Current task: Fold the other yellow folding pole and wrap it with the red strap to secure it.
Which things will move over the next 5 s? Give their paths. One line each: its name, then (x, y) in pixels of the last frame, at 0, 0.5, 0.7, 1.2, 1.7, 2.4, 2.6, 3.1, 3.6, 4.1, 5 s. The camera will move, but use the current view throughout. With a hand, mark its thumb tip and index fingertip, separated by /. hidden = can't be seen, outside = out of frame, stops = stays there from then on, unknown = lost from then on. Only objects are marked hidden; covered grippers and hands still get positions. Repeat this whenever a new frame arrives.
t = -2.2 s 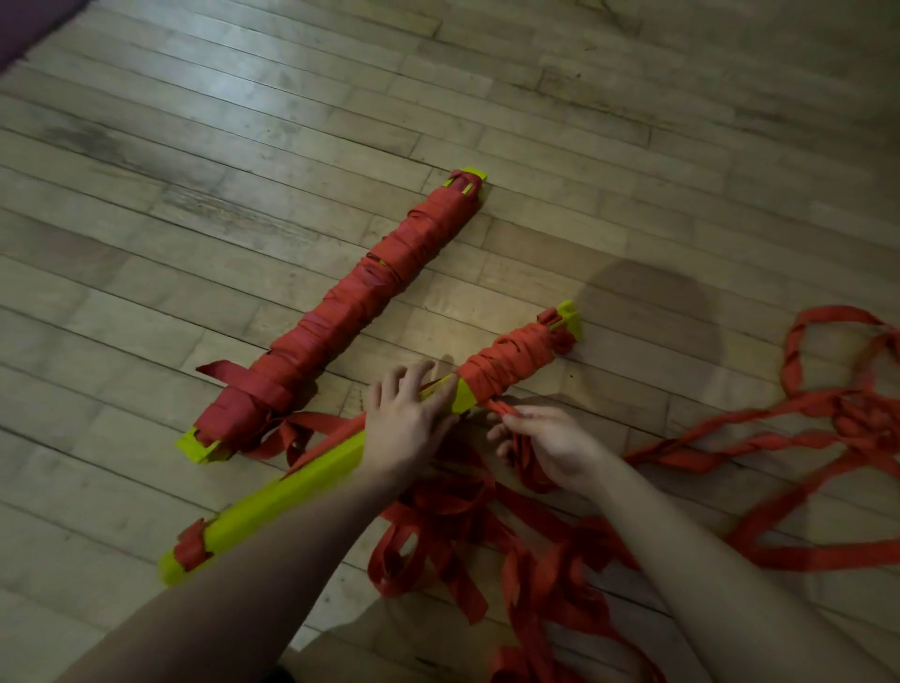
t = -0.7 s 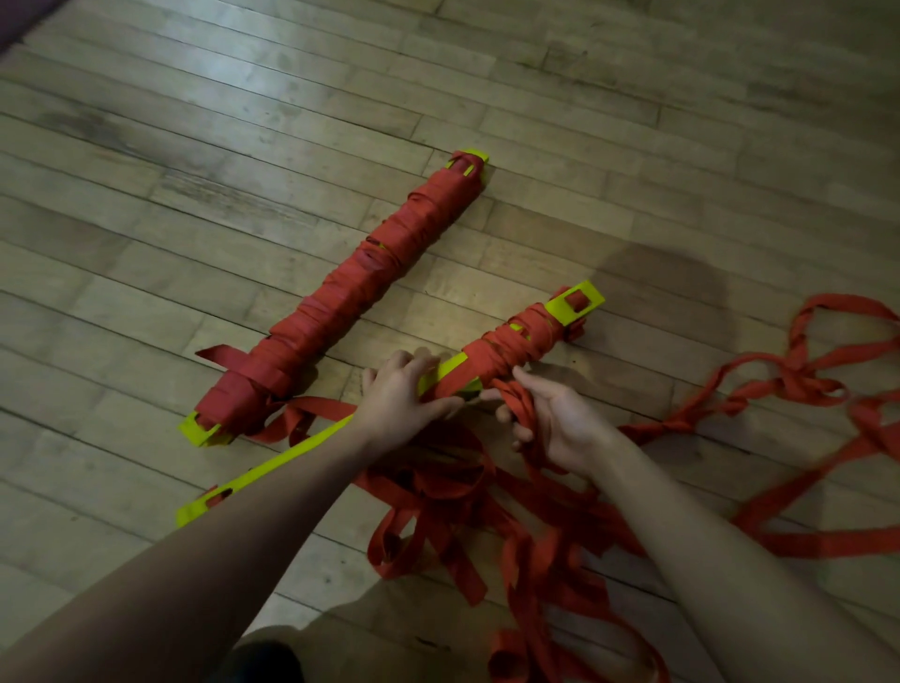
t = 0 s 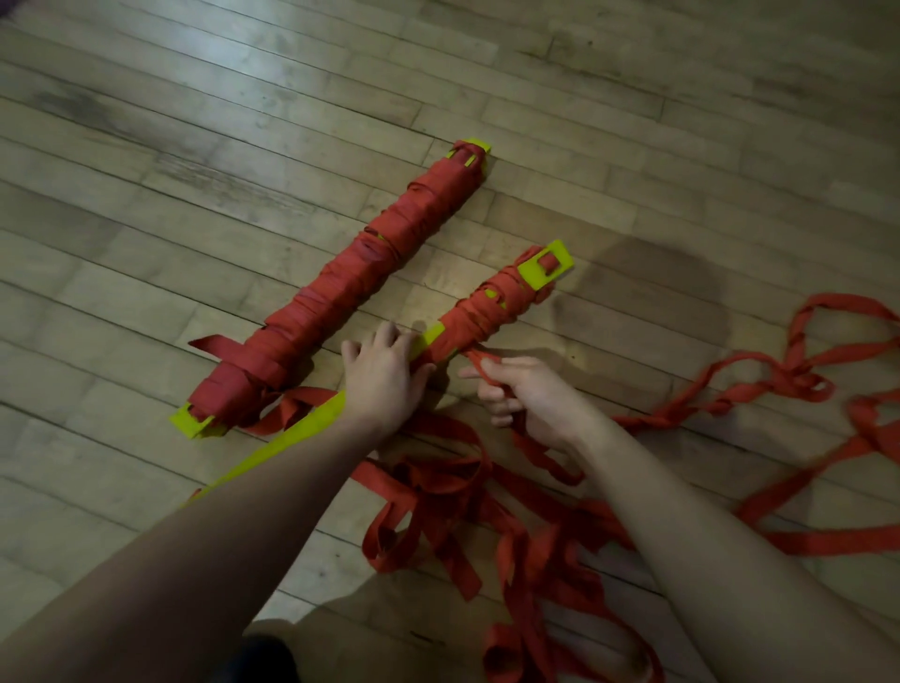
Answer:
yellow folding pole (stack of slats): (394, 369) (408, 394) (412, 393) (408, 369) (416, 396) (380, 369) (393, 391) (414, 407) (417, 408) (415, 365) (437, 394)
long red strap: (527, 437) (533, 442) (535, 441) (532, 433) (548, 445) (526, 422) (523, 431) (528, 443) (525, 437) (519, 419) (542, 443)
left hand: (430, 361)/(414, 334) (440, 404)/(443, 370) (440, 395)/(433, 344) (433, 366)/(428, 339) (451, 391)/(434, 356) (426, 363)/(413, 332) (435, 397)/(425, 370) (449, 393)/(448, 380) (449, 399)/(457, 365) (435, 361)/(417, 315) (453, 386)/(433, 363)
right hand: (479, 362)/(460, 377) (499, 378)/(477, 400) (502, 377)/(479, 398) (490, 374)/(471, 383) (501, 379)/(483, 392) (488, 371)/(469, 378) (487, 382)/(468, 392) (499, 390)/(477, 406) (487, 388)/(469, 399) (479, 375)/(458, 375) (501, 400)/(481, 409)

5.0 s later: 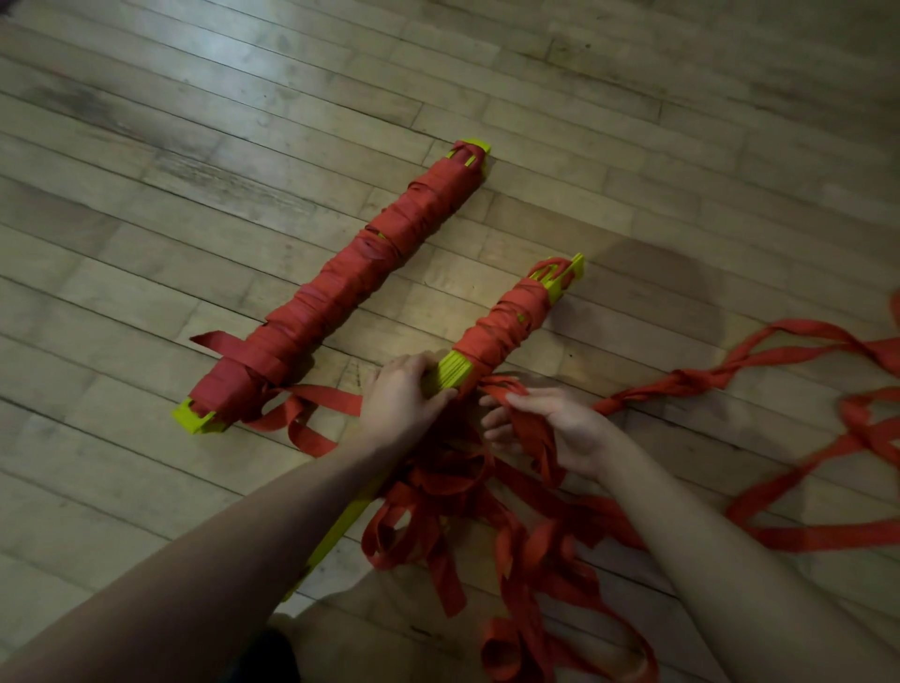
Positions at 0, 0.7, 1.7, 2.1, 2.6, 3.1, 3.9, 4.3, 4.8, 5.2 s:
yellow folding pole (stack of slats): (436, 391) (397, 370) (398, 373) (399, 365) (413, 381) (423, 394) (408, 362) (418, 390) (433, 398) (440, 343)
long red strap: (540, 439) (520, 424) (504, 420) (506, 416) (507, 424) (527, 435) (510, 419) (520, 438) (531, 444) (537, 409)
left hand: (452, 383)/(432, 360) (427, 368)/(428, 343) (429, 367)/(422, 334) (417, 374)/(407, 348) (431, 375)/(434, 346) (445, 390)/(431, 354) (435, 375)/(423, 352) (433, 382)/(440, 345) (453, 409)/(452, 365) (447, 368)/(426, 327)
right hand: (500, 397)/(480, 405) (490, 367)/(463, 397) (470, 363)/(448, 391) (483, 351)/(443, 384) (489, 366)/(455, 399) (498, 384)/(470, 405) (477, 368)/(457, 382) (487, 391)/(470, 399) (494, 392)/(478, 413) (491, 346)/(475, 360)

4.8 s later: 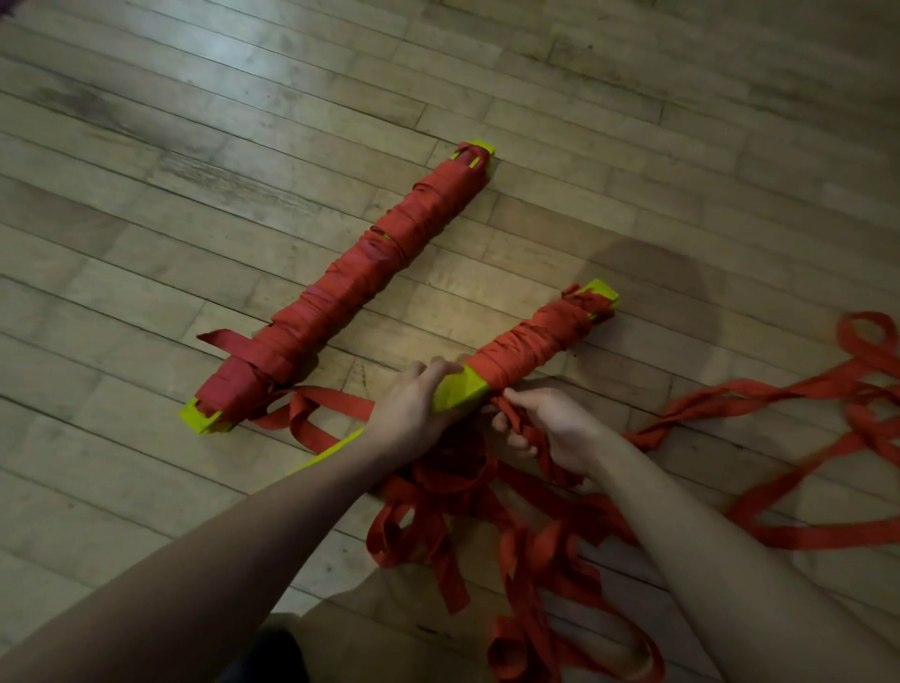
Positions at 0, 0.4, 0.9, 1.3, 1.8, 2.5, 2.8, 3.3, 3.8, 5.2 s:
yellow folding pole (stack of slats): (439, 399) (447, 344) (431, 325) (441, 332) (398, 316) (393, 325) (409, 340) (389, 332) (383, 347) (383, 334)
long red strap: (537, 444) (544, 409) (521, 387) (527, 386) (502, 402) (503, 409) (516, 423) (482, 404) (477, 400) (479, 397)
left hand: (459, 409)/(458, 366) (454, 369)/(432, 327) (458, 357)/(429, 286) (440, 344)/(445, 303) (419, 336)/(387, 275) (387, 352)/(381, 309) (401, 373)/(401, 337) (396, 356)/(369, 292) (413, 375)/(377, 329) (390, 347)/(363, 309)
right hand: (500, 392)/(484, 413) (498, 347)/(481, 360) (482, 320)/(474, 330) (484, 329)/(478, 338) (441, 327)/(439, 341) (439, 335)/(421, 348) (462, 352)/(437, 361) (435, 337)/(413, 354) (441, 342)/(433, 362) (430, 337)/(424, 355)

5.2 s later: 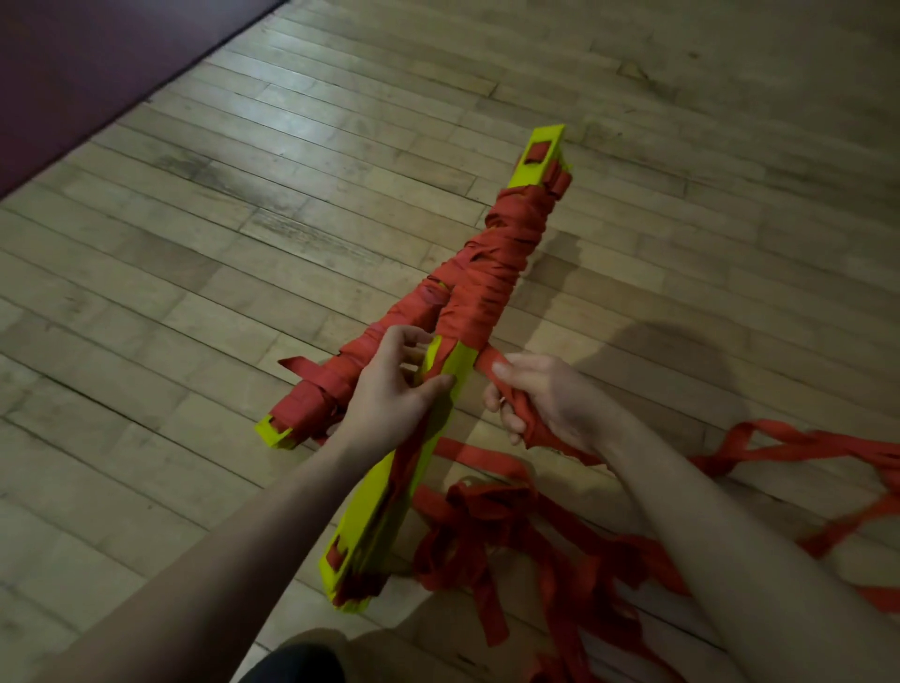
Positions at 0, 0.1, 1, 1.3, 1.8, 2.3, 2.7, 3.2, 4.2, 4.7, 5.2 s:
yellow folding pole (stack of slats): (447, 363) (437, 362) (393, 345) (396, 360) (403, 369) (373, 357) (343, 358) (352, 346) (400, 333) (394, 373) (379, 376)
long red strap: (532, 423) (520, 425) (472, 414) (469, 424) (469, 430) (459, 430) (435, 437) (414, 423) (483, 412) (457, 443) (443, 442)
left hand: (452, 375)/(432, 341) (443, 372)/(420, 330) (392, 371)/(384, 338) (400, 370)/(397, 346) (390, 390)/(392, 385) (369, 363)/(357, 349) (355, 382)/(314, 355) (342, 368)/(325, 303) (399, 361)/(374, 337) (398, 400)/(382, 356) (375, 410)/(363, 368)
right hand: (488, 368)/(484, 383) (476, 374)/(473, 389) (433, 357)/(426, 369) (436, 373)/(437, 378) (437, 379)/(430, 387) (413, 373)/(377, 393) (374, 366)/(361, 384) (370, 360)/(363, 377) (438, 357)/(428, 371) (421, 393)/(419, 395) (402, 398)/(403, 408)

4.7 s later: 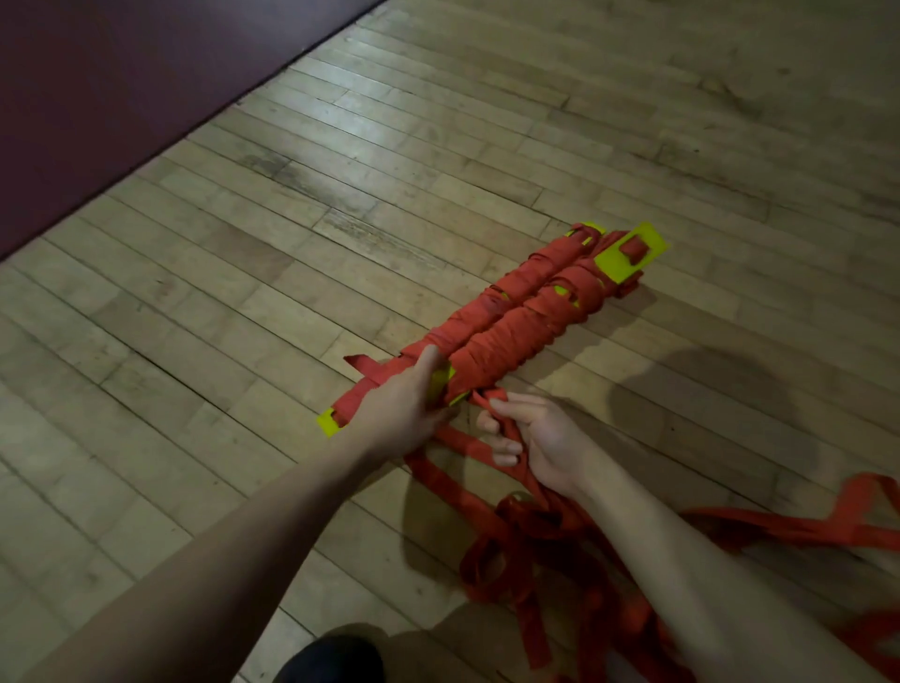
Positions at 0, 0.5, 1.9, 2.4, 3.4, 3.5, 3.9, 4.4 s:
yellow folding pole (stack of slats): (457, 380) (442, 382) (405, 403) (387, 364) (413, 421) (413, 429) (420, 408) (442, 336)
long red strap: (517, 458) (503, 454) (470, 469) (462, 439) (485, 480) (486, 488) (501, 487) (484, 445)
left hand: (460, 408)/(446, 362) (436, 415)/(426, 372) (401, 421)/(399, 385) (376, 387)/(357, 341) (401, 454)/(397, 419) (410, 453)/(401, 420) (417, 444)/(401, 414) (433, 393)/(428, 353)
right hand: (483, 403)/(483, 405) (465, 406)/(466, 416) (437, 413)/(428, 418) (416, 376)/(393, 388) (440, 430)/(428, 440) (442, 437)/(428, 445) (456, 416)/(444, 429) (447, 356)/(461, 366)

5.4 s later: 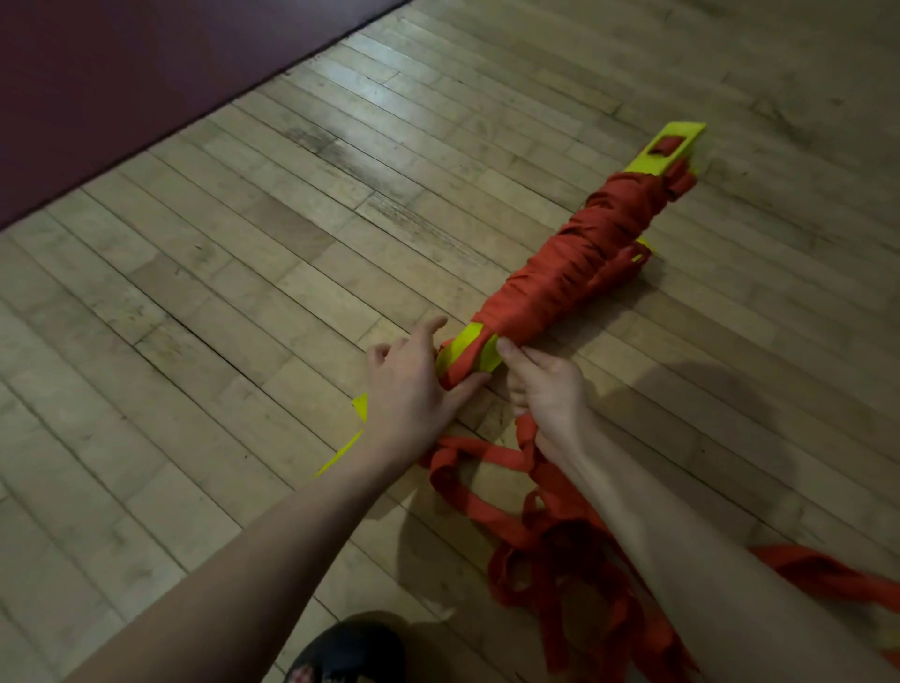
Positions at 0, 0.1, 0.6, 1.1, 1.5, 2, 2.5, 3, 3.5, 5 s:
yellow folding pole (stack of slats): (489, 331) (488, 326) (494, 317) (480, 334) (445, 352) (441, 380) (424, 348) (429, 359) (445, 378) (480, 435)
long red strap: (532, 444) (531, 439) (531, 426) (543, 421) (526, 433) (498, 439) (486, 424) (499, 437) (505, 452) (561, 502)
left hand: (487, 369)/(441, 314) (489, 362)/(446, 310) (485, 355)/(461, 323) (476, 369)/(455, 341) (444, 377)/(420, 354) (435, 401)/(436, 366) (417, 379)/(410, 344) (417, 396)/(414, 344) (427, 415)/(431, 383) (482, 456)/(469, 408)
right hand: (496, 342)/(506, 371) (495, 333)/(502, 364) (498, 326)/(529, 346) (491, 345)/(497, 364) (483, 367)/(455, 397) (473, 385)/(454, 398) (455, 371)/(435, 375) (466, 380)/(448, 387) (472, 399)/(457, 409) (512, 428)/(492, 463)

